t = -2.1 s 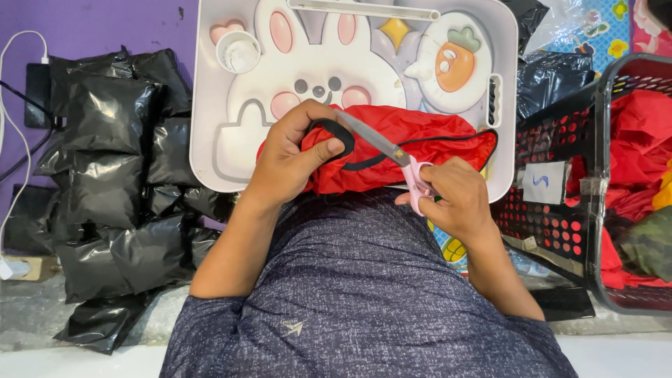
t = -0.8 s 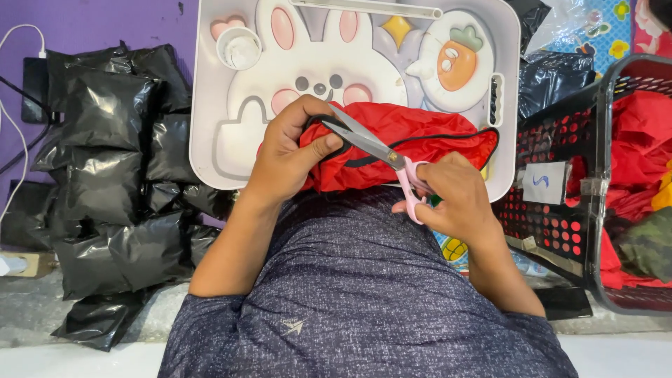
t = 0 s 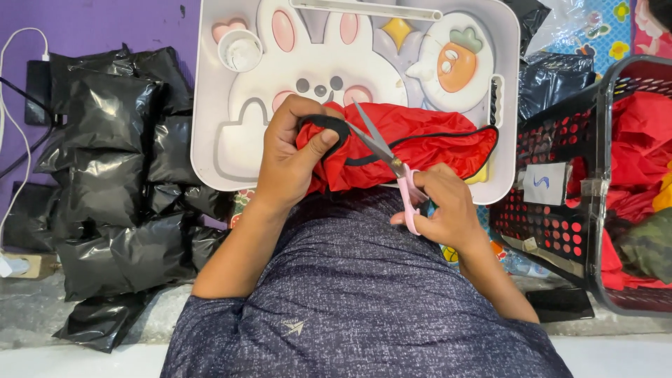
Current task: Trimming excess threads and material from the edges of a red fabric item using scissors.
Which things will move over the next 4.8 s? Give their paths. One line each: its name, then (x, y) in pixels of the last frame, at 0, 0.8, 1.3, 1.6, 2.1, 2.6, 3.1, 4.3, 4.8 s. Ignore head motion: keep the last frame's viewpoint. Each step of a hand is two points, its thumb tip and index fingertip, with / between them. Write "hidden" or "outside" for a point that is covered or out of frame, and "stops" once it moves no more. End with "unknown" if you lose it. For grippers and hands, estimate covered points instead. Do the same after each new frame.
pink-handled scissors: (396, 165) (386, 170) (395, 166) (389, 169) (406, 163) (410, 166) (413, 168) (405, 171) (413, 163)
red fabric item with black trim: (386, 145) (388, 145) (390, 145) (390, 153) (382, 160) (374, 178) (374, 179) (379, 159) (373, 151)
left hand: (333, 129)/(324, 121) (335, 134)/(325, 125) (334, 130)/(322, 122) (332, 132)/(322, 121) (335, 135)/(328, 125) (339, 142)/(341, 136) (340, 148)/(343, 146) (349, 157)/(348, 141) (348, 152)/(344, 140)
right hand: (388, 217)/(407, 190) (387, 224)/(397, 199) (392, 224)/(403, 195) (386, 217)/(402, 194) (396, 208)/(414, 187) (433, 191)/(434, 180) (437, 186)/(435, 184) (409, 211)/(426, 194) (419, 194)/(428, 186)

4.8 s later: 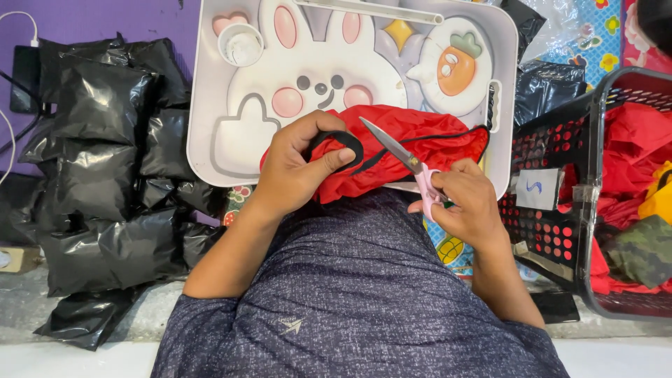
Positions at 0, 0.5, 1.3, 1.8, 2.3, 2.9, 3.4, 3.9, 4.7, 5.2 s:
pink-handled scissors: (415, 164) (483, 106) (480, 116) (476, 108) stops
red fabric item with black trim: (378, 150) (386, 130) (366, 111) (363, 110) (342, 114) (352, 112) (361, 108) stops
left hand: (352, 151)/(349, 139) (341, 138)/(343, 133) (313, 131)/(325, 145) (325, 137)/(335, 139) (308, 155)/(309, 172) (338, 155)/(328, 146) (332, 131)/(329, 113) (329, 128)/(333, 118) (349, 148)/(336, 107) (339, 136)/(344, 120)
right hand: (418, 195)/(428, 188) (473, 159)/(487, 143) (489, 145)/(499, 145) (384, 164)/(390, 134) (394, 137)/(386, 151) (385, 131)/(380, 143) (363, 142)/(366, 132) (352, 148)/(370, 141) (359, 145)/(361, 134) (353, 138)/(351, 129)

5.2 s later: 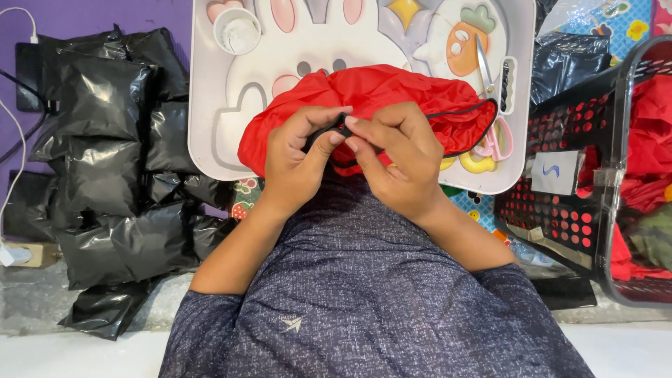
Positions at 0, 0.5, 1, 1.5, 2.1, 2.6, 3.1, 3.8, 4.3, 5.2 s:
pink-handled scissors: (489, 92) (489, 92) (489, 92) (489, 92) (489, 92) (490, 89) (499, 89) (399, 161) (388, 171) (400, 168)
red fabric item with black trim: (362, 99) (356, 104) (350, 110) (349, 109) (356, 137) (365, 139) (367, 147) stops
left hand: (340, 128)/(345, 111) (343, 130)/(344, 120) (337, 128)/(336, 124) (339, 127)/(337, 122) (332, 118)/(333, 126) (341, 112)/(344, 112) (338, 112)/(343, 115) (342, 116)/(341, 113) (337, 119)/(336, 117) (334, 121)/(337, 122)
right hand: (355, 131)/(352, 121) (356, 126)/(354, 127) (370, 111)/(369, 109) (360, 117)/(361, 113) (518, 109)/(529, 106) (488, 130)/(499, 129) (492, 139)/(505, 135) (400, 227)/(402, 180) (391, 225)/(396, 193) (387, 218)/(401, 191)

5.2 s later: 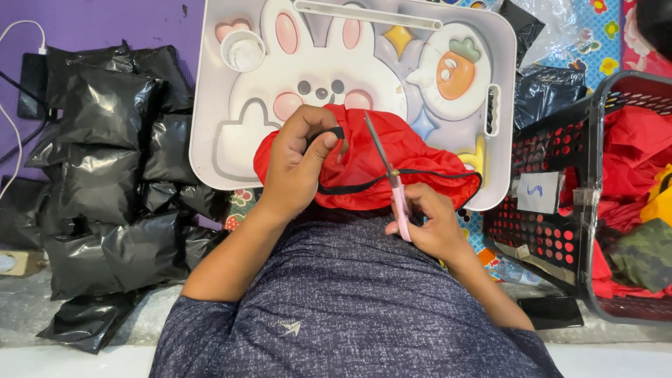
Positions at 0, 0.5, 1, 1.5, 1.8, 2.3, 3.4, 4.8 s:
pink-handled scissors: (394, 176) (395, 174) (400, 171) (411, 171) (413, 164) (413, 165) (409, 173) (409, 176)
red fabric item with black trim: (368, 158) (367, 172) (367, 174) (364, 180) (361, 187) (355, 189) (350, 193) (342, 191)
left hand: (335, 133)/(337, 134) (334, 132)/(342, 132) (332, 135)/(339, 138) (329, 137)/(342, 146) (331, 147)/(342, 155) (323, 165)/(335, 167) (324, 177)/(328, 183) (318, 172)/(319, 180)
right hand: (380, 228)/(394, 203) (401, 212)/(412, 191) (415, 197)/(416, 187) (422, 202)/(430, 186) (437, 191)/(441, 173) (455, 182)/(458, 174) (449, 187)/(450, 178) (442, 201)/(445, 182)

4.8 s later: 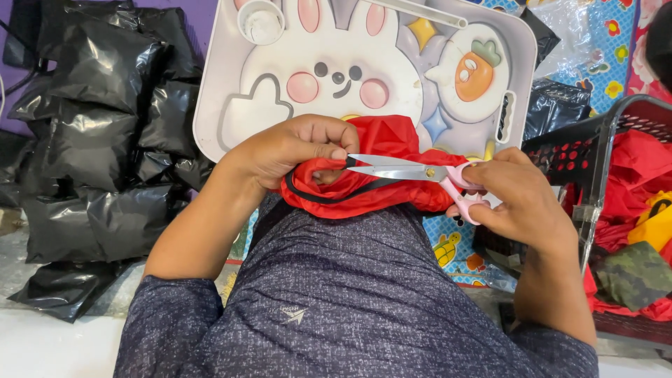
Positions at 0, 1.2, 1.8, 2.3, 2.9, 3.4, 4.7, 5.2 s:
pink-handled scissors: (432, 173) (474, 105) (473, 102) (485, 87) stops
red fabric item with black trim: (368, 181) (393, 137) (407, 135) (401, 124) (357, 93) (347, 127) (394, 118) (386, 117)
left hand: (345, 158)/(343, 166) (358, 92)/(383, 78) (378, 102)/(363, 107) (390, 121)/(385, 140) (267, 110)/(243, 103) (149, 119)/(143, 128) (259, 122)/(248, 96) (222, 97)/(188, 124)
right hand: (457, 203)/(462, 184) (481, 153)/(490, 140) (482, 143)/(490, 137) (422, 173)/(448, 133) (463, 149)/(462, 143) (429, 168)/(427, 150) (454, 140)/(461, 143) (486, 160)/(483, 158)

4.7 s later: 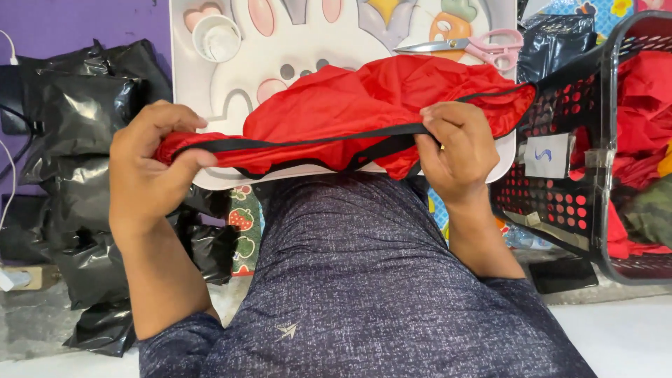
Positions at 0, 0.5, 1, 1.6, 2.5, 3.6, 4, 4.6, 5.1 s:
red fabric item with black trim: (352, 113) (341, 115) (332, 121) (344, 146) (366, 108) (370, 98) (253, 108) (270, 164) (358, 98)
left hand: (214, 151)/(200, 126) (169, 136)/(140, 173) (128, 143)/(94, 169) (102, 145)/(117, 152) (317, 130)/(320, 129) (322, 136)/(337, 150) unknown
right hand: (422, 120)/(430, 123) (464, 132)/(457, 132) (492, 129)/(485, 135) (435, 135)/(436, 136) (409, 159)/(414, 161) (336, 183)/(358, 158) (298, 203)/(300, 139) (398, 149)/(420, 141) (503, 118)/(500, 122)

